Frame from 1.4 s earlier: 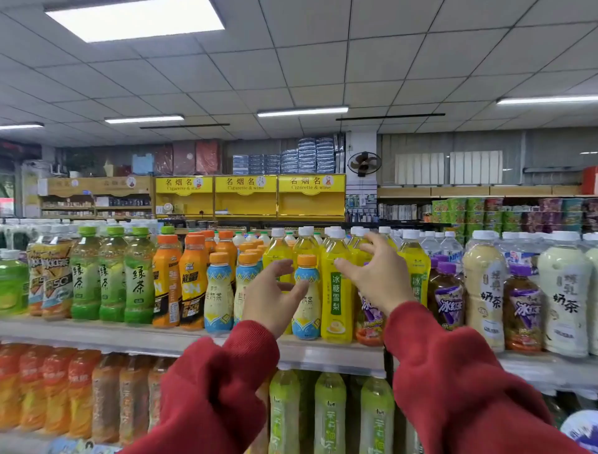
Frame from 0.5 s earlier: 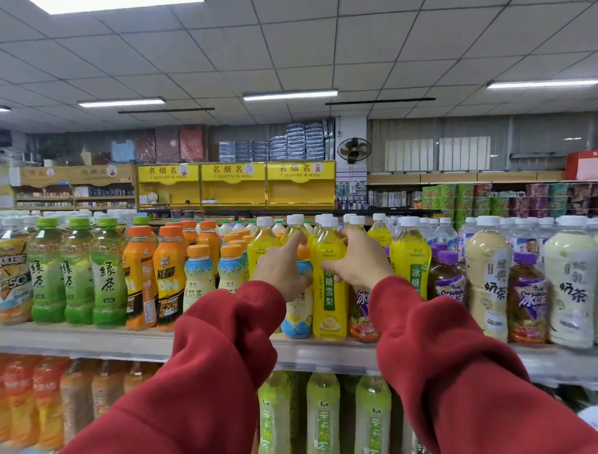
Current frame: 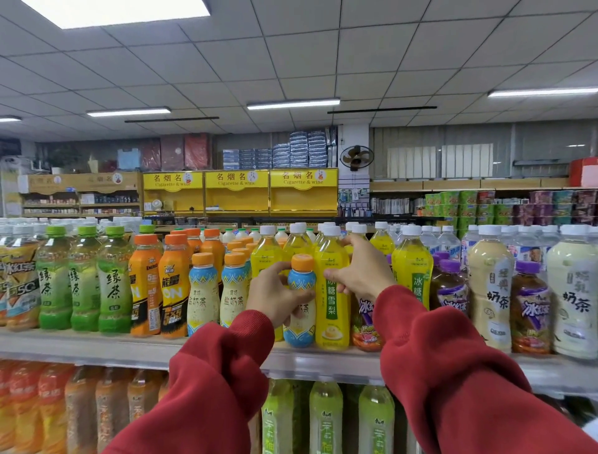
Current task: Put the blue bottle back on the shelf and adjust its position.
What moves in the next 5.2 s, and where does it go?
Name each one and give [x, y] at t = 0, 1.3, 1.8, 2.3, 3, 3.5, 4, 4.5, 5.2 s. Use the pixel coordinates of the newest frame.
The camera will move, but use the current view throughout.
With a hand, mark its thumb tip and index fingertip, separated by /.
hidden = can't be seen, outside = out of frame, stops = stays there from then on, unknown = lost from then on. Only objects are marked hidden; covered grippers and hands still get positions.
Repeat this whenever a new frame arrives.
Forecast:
blue and cream bottle with orange cap: [301, 303] [247, 301] [204, 313] [205, 321] [233, 317] [198, 322] [182, 314] [249, 294] [262, 300]
yellow pear drink bottle: [332, 290] [298, 287] [298, 287] [300, 286] [335, 288] [359, 251] stops
yellow pear drink bottle: [298, 248] [298, 248] [298, 248] [298, 248] [298, 248] [294, 283] [297, 287] [329, 292] [332, 294]
yellow pear drink bottle: [266, 255] [266, 255] [266, 255] [266, 255] [266, 255] [266, 255] [273, 282] [296, 288] [299, 282]
left hand: [314, 294]/[298, 268] [263, 285]/[247, 275] [229, 296]/[210, 283] [231, 306]/[218, 296] [255, 300]/[237, 283] [231, 305]/[217, 294] [223, 297]/[202, 280] [275, 279]/[259, 274] [280, 280]/[264, 280]
right hand: [326, 272]/[341, 241] [289, 268]/[314, 242] [255, 224]/[269, 214] [278, 258]/[307, 253] [314, 261]/[341, 266] [248, 257]/[280, 239] [257, 259]/[283, 252] [282, 266]/[305, 261] [285, 267]/[310, 218]

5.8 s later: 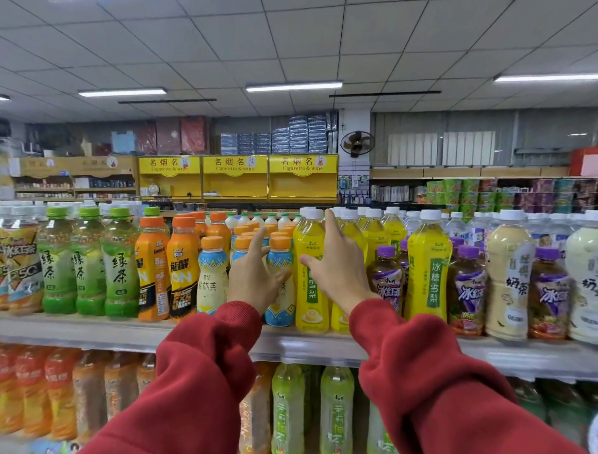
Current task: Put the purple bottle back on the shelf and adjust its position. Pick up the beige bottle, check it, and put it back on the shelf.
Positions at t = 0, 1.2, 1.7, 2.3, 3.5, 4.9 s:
purple iced tea bottle: [386, 284] [386, 284] [408, 293] [396, 270] [468, 293] [509, 289]
yellow pear drink bottle: [429, 270] [429, 270] [447, 275] [403, 273] [401, 268] [401, 268]
left hand: [291, 269]/[261, 224] [408, 256]/[390, 234] [400, 254]/[387, 245] [383, 218]/[357, 191] [445, 249]/[423, 229] [534, 225]/[478, 206]
right hand: [300, 255]/[331, 206] [415, 251]/[445, 234] [413, 255]/[435, 232] [373, 246]/[403, 221] [439, 315]/[455, 294] [569, 260]/outside

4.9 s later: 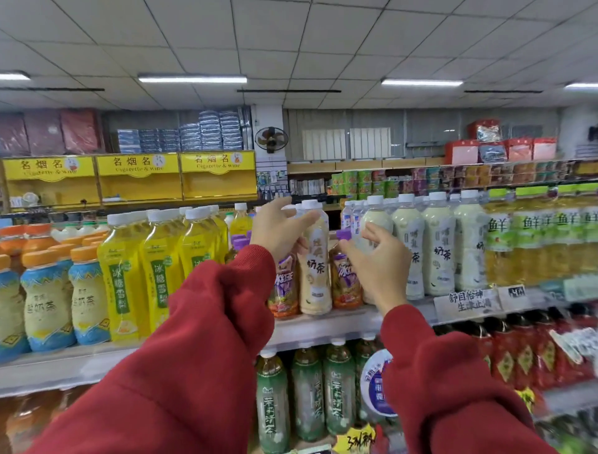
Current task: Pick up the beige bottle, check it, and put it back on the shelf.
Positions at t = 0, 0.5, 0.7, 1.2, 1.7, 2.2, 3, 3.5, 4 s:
beige milk tea bottle: [314, 259] [315, 258] [312, 252] [286, 189] [286, 206] [342, 227] [344, 253] stops
purple iced tea bottle: [346, 272] [346, 269] [345, 269] [327, 269] [312, 276] [326, 282] stops
left hand: [316, 212]/[286, 197] [327, 241]/[303, 214] [323, 235]/[302, 211] [301, 166]/[274, 138] [299, 182]/[276, 156] [358, 207]/[337, 186] [357, 238]/[334, 215] [356, 234]/[329, 210] [306, 281]/[279, 248]
right hand: [341, 239]/[367, 221] [332, 256]/[343, 242] [330, 256]/[341, 240] [314, 257]/[326, 250] [299, 270]/[308, 249] [352, 281]/[373, 262] [341, 292]/[354, 296] stops

